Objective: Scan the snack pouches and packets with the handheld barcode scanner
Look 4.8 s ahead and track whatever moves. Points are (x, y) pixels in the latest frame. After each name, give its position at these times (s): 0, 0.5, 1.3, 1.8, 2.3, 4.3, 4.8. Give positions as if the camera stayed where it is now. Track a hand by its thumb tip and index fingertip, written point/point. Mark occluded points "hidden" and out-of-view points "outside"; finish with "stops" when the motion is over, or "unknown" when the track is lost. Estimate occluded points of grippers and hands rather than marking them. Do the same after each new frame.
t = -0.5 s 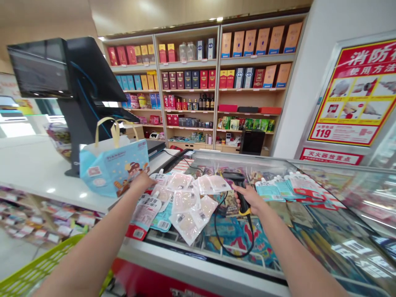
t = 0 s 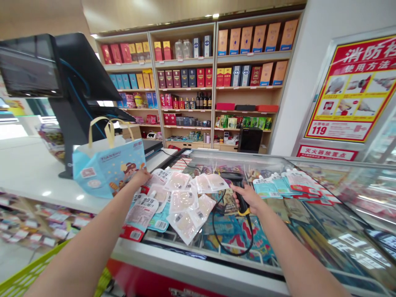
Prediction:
black and yellow barcode scanner: (239, 190) (230, 189) (231, 194) (242, 189) (303, 190) (235, 191) (236, 191)
red and white spouted pouch: (175, 174) (197, 167) (201, 170) (218, 169) (270, 177) (272, 185) (272, 185)
blue spouted pouch: hidden (152, 182) (152, 182) (152, 182) (152, 182) (152, 182) (158, 173)
right hand: (228, 186)/(234, 189) (221, 188)/(226, 189) (221, 193)/(224, 194) (232, 185)/(237, 187) (289, 183)/(295, 187) (226, 186)/(229, 188) (226, 188)/(232, 192)

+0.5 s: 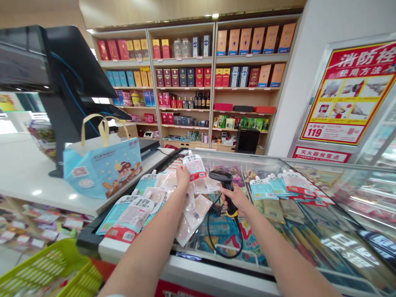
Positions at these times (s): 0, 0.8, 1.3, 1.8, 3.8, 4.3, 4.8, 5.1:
black and yellow barcode scanner: (228, 190) (228, 194) (240, 190) (300, 191) (233, 191) (233, 191) (231, 190) (230, 189)
red and white spouted pouch: (195, 167) (198, 170) (215, 170) (267, 178) (270, 186) stops
blue spouted pouch: (146, 184) (146, 184) (146, 184) (146, 184) (146, 184) (154, 174) (161, 164) (199, 166)
left hand: (184, 165)/(185, 167) (188, 170)/(189, 172) (209, 167)/(210, 168) (257, 177)/(256, 173) (152, 188)/(148, 183) unknown
right hand: (218, 188)/(224, 190) (218, 194)/(222, 194) (230, 186)/(235, 188) (286, 184)/(292, 189) (223, 186)/(227, 189) (224, 189)/(230, 193) (222, 187)/(227, 188) (221, 189)/(225, 189)

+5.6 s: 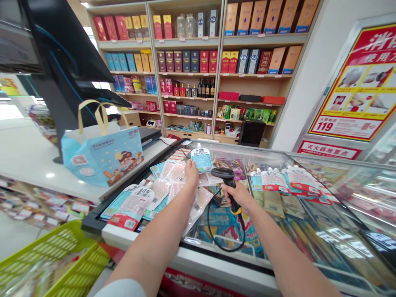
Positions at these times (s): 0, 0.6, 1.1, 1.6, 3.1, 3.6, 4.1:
black and yellow barcode scanner: (230, 186) (229, 186) (271, 187) (327, 202) (222, 182) stops
blue spouted pouch: (201, 160) (203, 159) (243, 161) (286, 170) (275, 178) stops
blue spouted pouch: (158, 169) (158, 169) (158, 169) (158, 169) hidden (185, 152) hidden
left hand: (194, 161)/(196, 160) (194, 161)/(196, 160) (231, 158)/(232, 158) (269, 167)/(268, 164) unknown
right hand: (219, 185)/(225, 187) (219, 185)/(224, 188) (259, 181)/(266, 185) (311, 193)/(318, 199) (211, 179)/(217, 183) (212, 181)/(219, 184) (211, 184)/(217, 186)

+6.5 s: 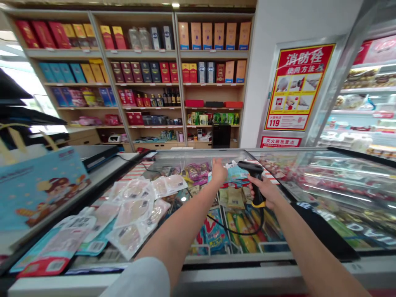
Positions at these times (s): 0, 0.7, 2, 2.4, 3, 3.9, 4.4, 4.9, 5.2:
black and yellow barcode scanner: (256, 181) (187, 185) (184, 190) (184, 190) (181, 191) (183, 190) (232, 183) (271, 184) (269, 184)
red and white spouted pouch: (61, 246) hidden (151, 185) (151, 180) (152, 172) (154, 170) (212, 164) (248, 166) (247, 170)
clear packet with orange snack: hidden (95, 224) (160, 200) stops
right hand: (244, 177)/(250, 181) (177, 184)/(184, 186) (175, 191)/(180, 192) (175, 190)/(180, 191) (170, 192)/(178, 192) (171, 190)/(179, 191) (222, 180)/(228, 183) (260, 178)/(266, 184) (259, 179)/(264, 184)

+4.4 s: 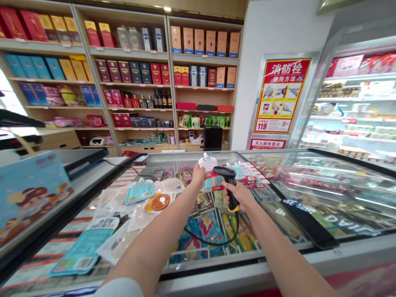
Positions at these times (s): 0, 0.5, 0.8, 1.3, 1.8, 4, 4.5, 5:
black and yellow barcode scanner: (230, 185) (265, 185) (263, 184) (231, 184) (198, 184) (177, 198) (220, 182) (257, 181)
red and white spouted pouch: (209, 167) (242, 168) (242, 171) (242, 173) (242, 173) (242, 173) (242, 173) hidden
blue spouted pouch: (140, 192) (140, 192) (140, 192) (140, 192) (140, 192) (147, 181) (198, 171) (235, 168)
left hand: (206, 166)/(204, 162) (239, 165)/(237, 161) (233, 168)/(232, 158) (184, 189)/(188, 183) (160, 192)/(165, 189) (142, 180)/(143, 182) (197, 169)/(197, 167) (229, 169)/(231, 165)
right hand: (220, 183)/(225, 185) (256, 179)/(260, 184) (255, 180)/(259, 184) (221, 180)/(227, 182) (187, 183)/(195, 185) (165, 201)/(175, 199) (211, 181)/(216, 181) (247, 177)/(252, 179)

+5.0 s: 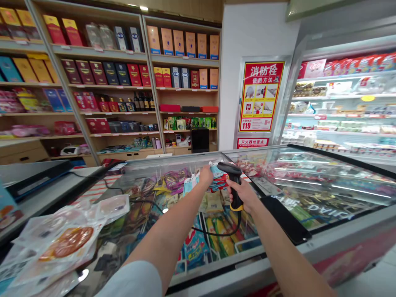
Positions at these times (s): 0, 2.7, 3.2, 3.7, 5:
black and yellow barcode scanner: (235, 183) (152, 210) (153, 209) (191, 187) (197, 191)
blue spouted pouch: hidden (118, 191) (117, 192) (163, 179) (215, 176)
left hand: (211, 172)/(213, 167) (117, 184)/(120, 184) (116, 186)/(119, 185) (165, 171)/(165, 172) (169, 176)/(167, 171)
right hand: (224, 180)/(230, 182) (140, 213)/(150, 215) (138, 215)/(149, 213) (179, 187)/(187, 187) (186, 189)/(195, 191)

